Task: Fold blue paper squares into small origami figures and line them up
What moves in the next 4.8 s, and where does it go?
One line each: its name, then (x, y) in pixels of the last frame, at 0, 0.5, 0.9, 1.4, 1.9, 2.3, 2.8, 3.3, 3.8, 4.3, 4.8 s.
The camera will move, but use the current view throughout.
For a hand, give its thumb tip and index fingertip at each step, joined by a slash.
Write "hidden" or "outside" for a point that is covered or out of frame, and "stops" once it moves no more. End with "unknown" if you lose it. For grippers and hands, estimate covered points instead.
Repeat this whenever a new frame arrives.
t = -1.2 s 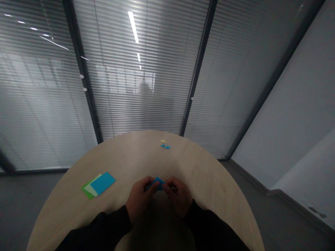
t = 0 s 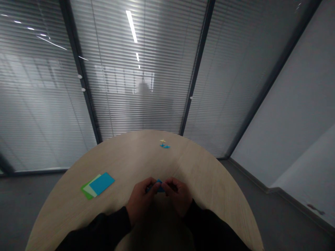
folded blue origami paper: (159, 186) (159, 188) (158, 184) (157, 184) (157, 183) (157, 183) (161, 181) (162, 179) (161, 178) (159, 178) (157, 180)
left hand: (160, 183)/(159, 190) (160, 181)/(160, 184) (155, 178)/(156, 180) (155, 179)/(156, 182) (154, 176)/(154, 181) (155, 178)/(156, 182) (158, 180)/(158, 184) (156, 178)/(157, 182) (155, 178)/(157, 182) (154, 177)/(155, 182) (159, 181)/(158, 184)
right hand: (162, 183)/(163, 188) (161, 184)/(162, 188) (162, 186)/(166, 185) (164, 183)/(169, 185) (170, 175)/(166, 179) (162, 183)/(162, 187) (165, 180)/(164, 185) (163, 181)/(164, 188) (160, 185)/(160, 192) (157, 188)/(157, 197) (158, 193)/(159, 199)

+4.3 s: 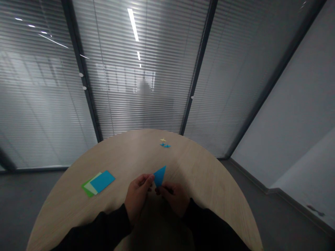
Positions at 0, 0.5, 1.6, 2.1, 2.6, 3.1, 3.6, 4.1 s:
folded blue origami paper: (160, 176) (157, 179) (154, 185) (154, 190) (163, 182) (160, 177) (161, 178) (162, 174)
left hand: (154, 176)/(155, 181) (159, 180)/(158, 183) (159, 181)/(158, 185) (156, 178)/(155, 177) (157, 182)/(157, 179) (156, 179)/(156, 182) (154, 177)/(153, 172) (157, 177)/(155, 178)
right hand: (157, 187)/(157, 195) (158, 191)/(159, 197) (156, 197)/(160, 204) (157, 191)/(161, 202) (169, 175)/(172, 189) (164, 182)/(165, 173) (163, 181)/(163, 183) (164, 180)/(164, 184)

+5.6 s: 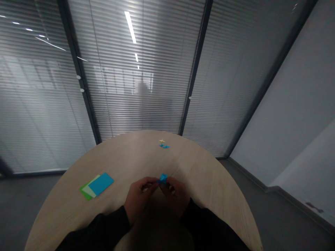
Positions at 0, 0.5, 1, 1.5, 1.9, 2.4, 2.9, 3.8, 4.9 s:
folded blue origami paper: (163, 179) (160, 180) (160, 182) (160, 182) (159, 183) (159, 186) (158, 187) (157, 186) (159, 181)
left hand: (158, 185)/(161, 182) (155, 181)/(158, 179) (156, 184)/(156, 184) (157, 184)/(157, 183) (157, 183)/(156, 184) (159, 183)/(160, 185) (159, 183)/(160, 185) (157, 182)/(156, 186) (158, 185)/(159, 189)
right hand: (161, 184)/(163, 189) (158, 187)/(158, 189) (164, 184)/(163, 178) (162, 186)/(160, 184) (162, 184)/(161, 184) (161, 185)/(164, 185) (160, 185)/(160, 185) (161, 184)/(161, 181) (159, 188)/(160, 188)

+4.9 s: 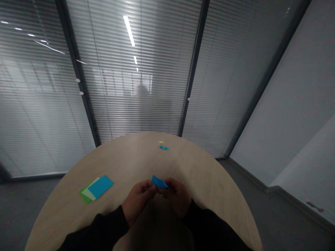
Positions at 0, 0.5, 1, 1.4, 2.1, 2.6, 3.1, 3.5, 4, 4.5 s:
left hand: (158, 187)/(159, 191) (162, 194)/(162, 195) (161, 192)/(160, 194) (160, 190)/(158, 195) (157, 187)/(158, 189) (156, 184)/(157, 188) (155, 182)/(156, 186) (157, 185)/(157, 189) (159, 187)/(158, 192) (160, 185)/(160, 191)
right hand: (159, 189)/(160, 189) (163, 190)/(162, 189) (161, 188)/(166, 187) (160, 193)/(159, 189) (161, 188)/(161, 188) (161, 187)/(162, 180) (161, 186)/(162, 188) (161, 187)/(162, 189) (161, 187)/(162, 186) (161, 186)/(161, 180)

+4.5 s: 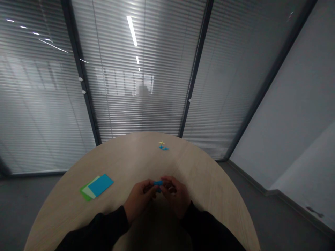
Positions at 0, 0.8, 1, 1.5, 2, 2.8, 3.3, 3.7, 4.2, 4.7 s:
left hand: (160, 185)/(159, 191) (157, 182)/(157, 190) (158, 184)/(159, 190) (155, 183)/(157, 194) (158, 185)/(158, 195) (157, 183)/(159, 194) (159, 185)/(159, 192) (157, 185)/(159, 184) (157, 185)/(157, 184) (159, 186)/(156, 187)
right hand: (161, 186)/(161, 180) (159, 185)/(157, 182) (160, 187)/(157, 186) (161, 190)/(156, 191) (161, 191)/(157, 190) (160, 187)/(162, 187) (160, 187)/(163, 180) (161, 185)/(162, 186) (162, 187)/(160, 186) (162, 186)/(163, 185)

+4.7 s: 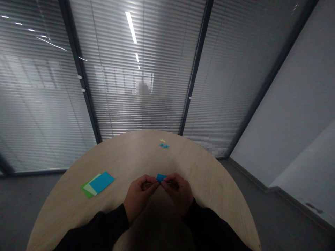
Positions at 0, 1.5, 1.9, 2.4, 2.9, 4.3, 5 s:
left hand: (160, 183)/(157, 184) (158, 184)/(155, 185) (160, 184)/(155, 178) (158, 183)/(155, 177) (159, 182)/(160, 184) stops
right hand: (162, 183)/(164, 182) (163, 181)/(168, 181) (162, 180)/(173, 184) (162, 181)/(162, 180) (162, 180)/(163, 179) (162, 184)/(160, 182) (162, 188)/(157, 184)

